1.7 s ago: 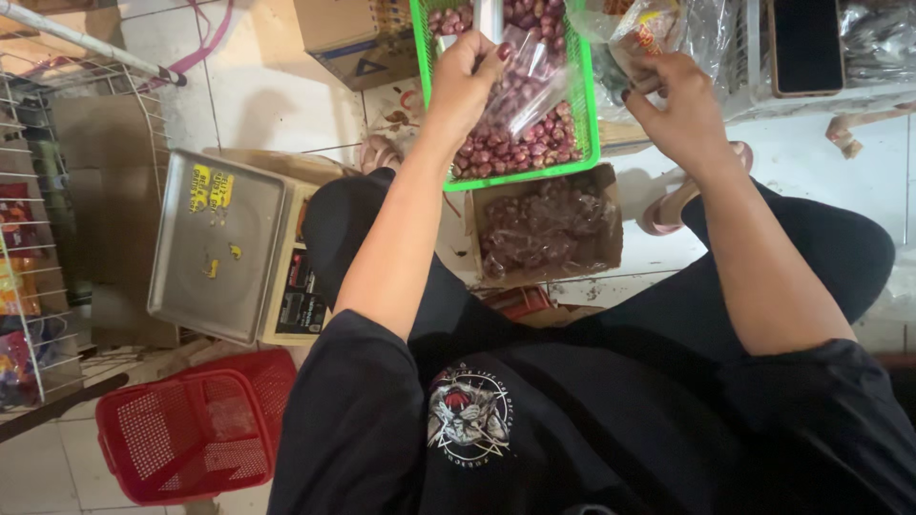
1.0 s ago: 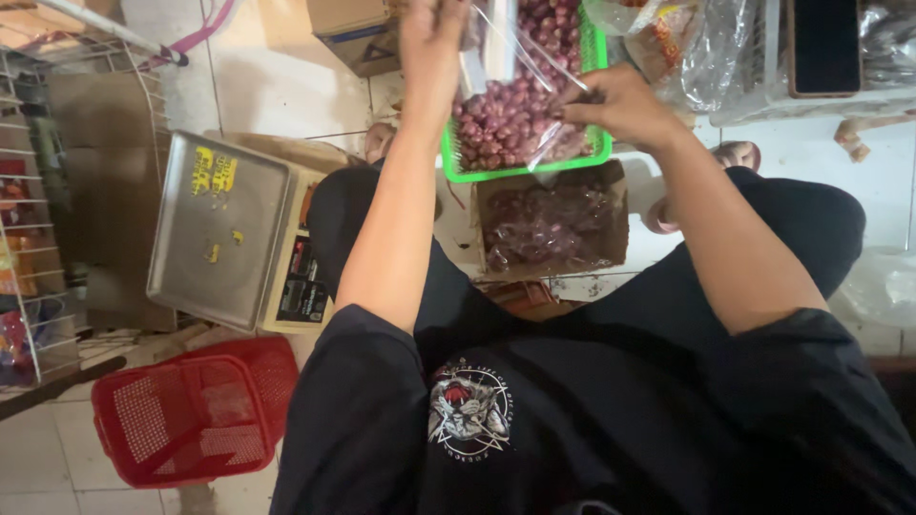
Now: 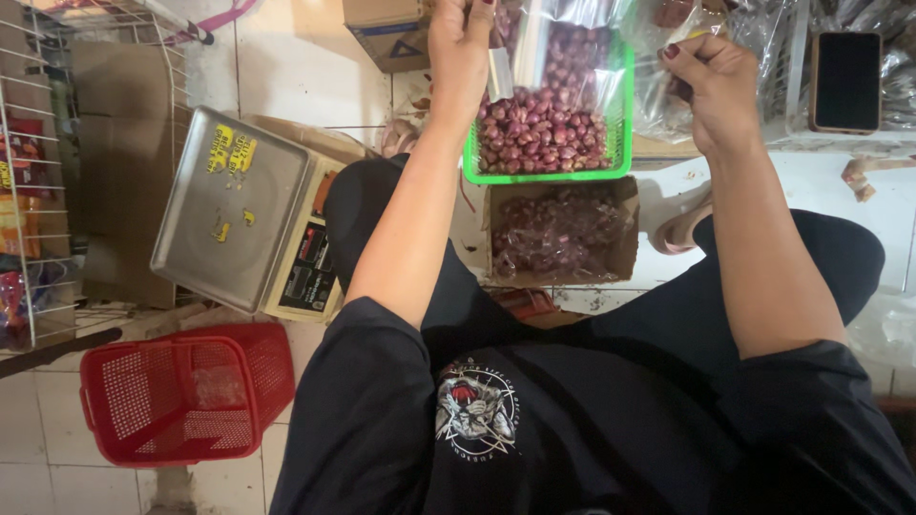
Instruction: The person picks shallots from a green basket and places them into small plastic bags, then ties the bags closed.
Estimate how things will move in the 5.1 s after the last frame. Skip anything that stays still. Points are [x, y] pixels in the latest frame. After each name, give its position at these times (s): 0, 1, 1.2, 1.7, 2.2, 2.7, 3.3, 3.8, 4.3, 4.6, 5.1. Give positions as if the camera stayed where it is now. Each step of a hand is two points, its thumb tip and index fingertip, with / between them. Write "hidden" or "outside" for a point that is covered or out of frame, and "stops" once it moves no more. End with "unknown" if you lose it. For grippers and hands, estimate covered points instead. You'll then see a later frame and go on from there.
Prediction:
small clear plastic bag: [572, 43] [575, 41] [571, 39] [563, 125] [586, 101] [597, 93] [599, 91] [615, 140] [611, 134] [626, 123] [605, 138]
left hand: outside outside/[480, 16] outside/[483, 17] [600, 74]/[571, 85] [584, 62]/[582, 64] [575, 63]/[573, 65] [581, 59]/[581, 66] [605, 96]/[612, 102] [615, 94]/[626, 107] [633, 93]/[631, 107] [616, 93]/[627, 100]
right hand: [668, 52]/[671, 54] [690, 34]/[683, 60] [686, 36]/[681, 59] [589, 106]/[590, 81] [620, 76]/[622, 67] [632, 55]/[628, 43] [646, 45]/[637, 59] [623, 82]/[620, 67] [628, 80]/[618, 63] [646, 76]/[641, 61] [619, 92]/[614, 72]

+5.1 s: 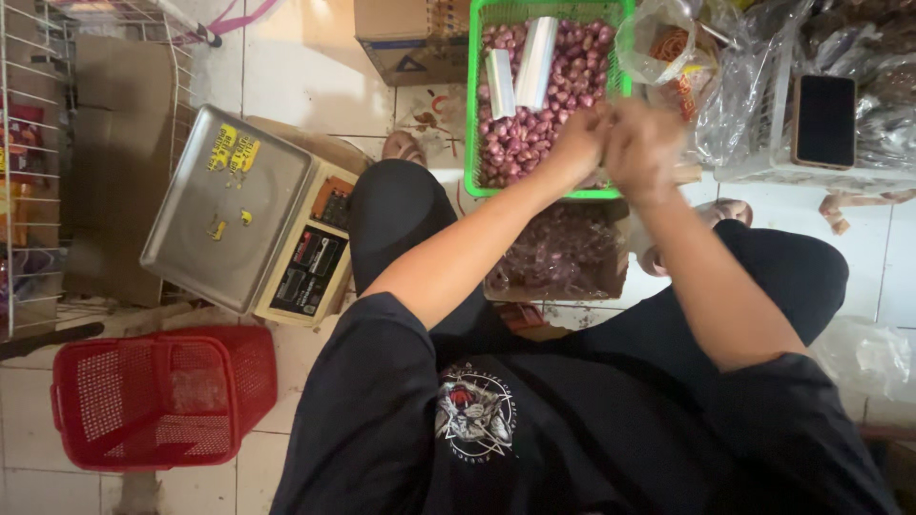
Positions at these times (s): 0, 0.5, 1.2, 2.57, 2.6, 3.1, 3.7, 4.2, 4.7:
small clear plastic bag: [601, 160] [606, 108] [579, 124] [577, 127] [577, 126] [579, 117] [511, 92] [520, 66] [532, 76]
left hand: [612, 119]/[621, 126] [590, 71]/[593, 86] [588, 99]/[581, 95] [563, 96]/[550, 95] [563, 96]/[550, 95] [572, 96]/[567, 100] [497, 61]/[488, 56] [504, 51]/[501, 45] [518, 59]/[517, 53]
right hand: [617, 117]/[613, 98] [655, 78]/[673, 35] [646, 84]/[665, 62] unknown

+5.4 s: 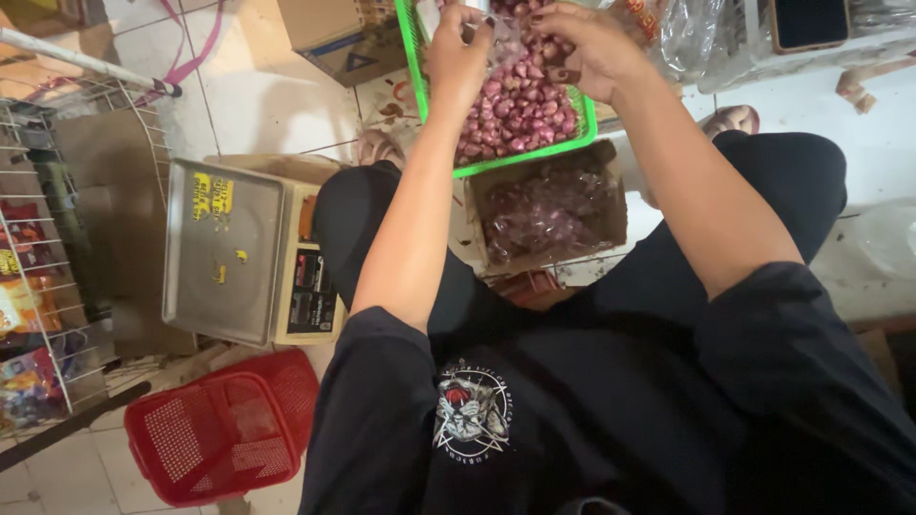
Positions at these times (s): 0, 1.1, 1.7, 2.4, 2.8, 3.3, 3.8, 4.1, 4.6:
small clear plastic bag: [501, 43] [514, 52] [493, 67] [468, 103] [472, 110] [473, 109] [476, 103] stops
handful of shallots: [552, 51] [520, 47] hidden hidden hidden hidden hidden hidden hidden
left hand: [485, 27]/[477, 23] [502, 35]/[503, 27] [473, 29]/[473, 21] [452, 48]/[453, 44] [464, 68]/[461, 62] [467, 68]/[464, 66] [463, 64]/[461, 58] stops
right hand: [544, 29]/[539, 24] [521, 60]/[509, 48] [529, 40]/[524, 25] [514, 135]/[518, 80] [517, 125]/[517, 82] [519, 126]/[513, 95] [524, 123]/[522, 101] [524, 132]/[519, 103] [522, 103]/[521, 87]

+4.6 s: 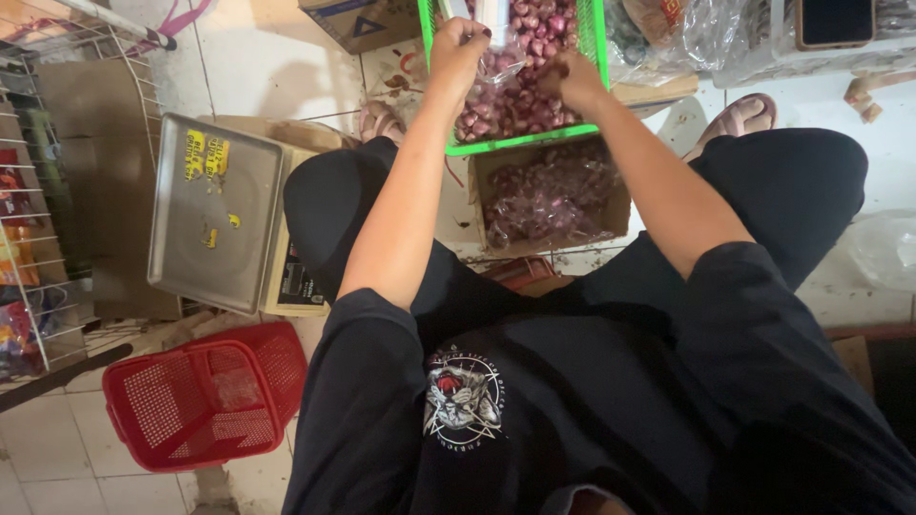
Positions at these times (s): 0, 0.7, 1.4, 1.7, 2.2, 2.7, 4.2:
handful of shallots: [551, 77] [531, 28] hidden hidden hidden hidden hidden
right hand: [539, 87]/[539, 71] [523, 46]/[521, 24] [508, 20]/[508, 25] [507, 17]/[509, 28] [511, 17]/[510, 28] [528, 21]/[530, 34] [533, 114]/[542, 100]

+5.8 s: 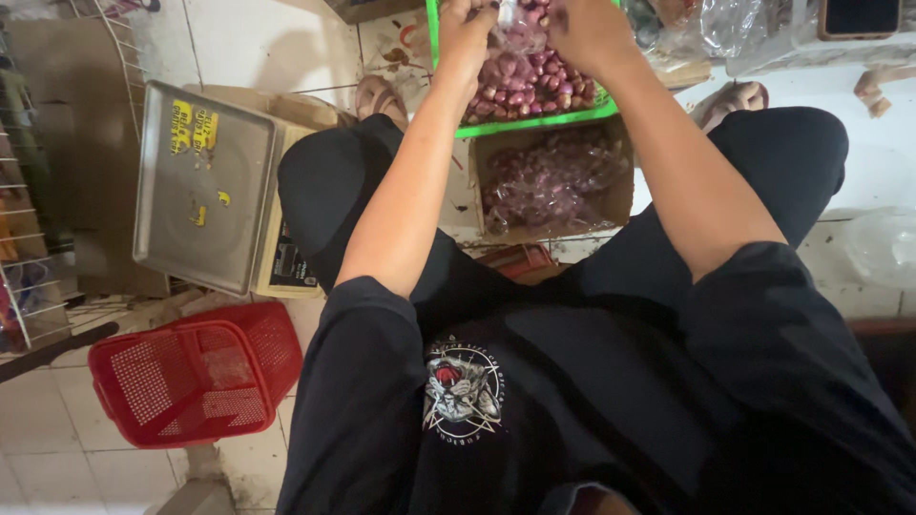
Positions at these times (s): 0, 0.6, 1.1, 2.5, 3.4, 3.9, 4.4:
small clear plastic bag: [515, 46] [516, 51] [510, 41] [548, 147] [543, 147] [541, 148] hidden
left hand: [492, 11]/[490, 7] [497, 10]/[496, 2] [487, 6]/outside [553, 122]/[547, 105] [528, 143]/[527, 138] [524, 143]/[525, 140] [445, 233]/[475, 197]
right hand: [557, 47]/[564, 28] [564, 16]/[579, 5] [557, 54]/[561, 17] [574, 141]/[572, 134] [569, 141]/[565, 137] [564, 138]/[558, 136] [563, 113]/[553, 104]

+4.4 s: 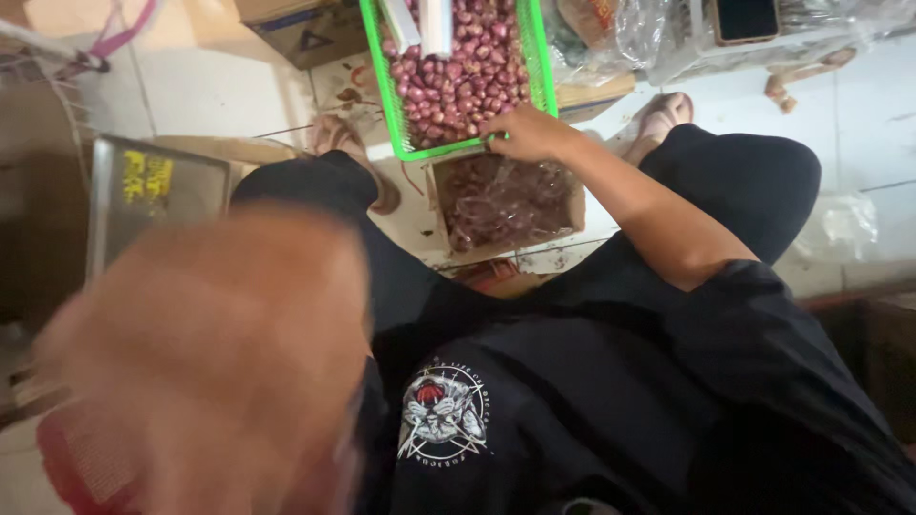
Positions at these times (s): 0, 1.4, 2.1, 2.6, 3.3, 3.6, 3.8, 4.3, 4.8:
small clear plastic bag: hidden [422, 13] [488, 29] [486, 5] outside outside outside outside [479, 30]
left hand: [376, 304]/[401, 264] outside/[238, 2] outside/[445, 0] outside outside outside outside outside outside
right hand: [493, 144]/[483, 136] outside [542, 5]/outside outside outside outside outside outside outside

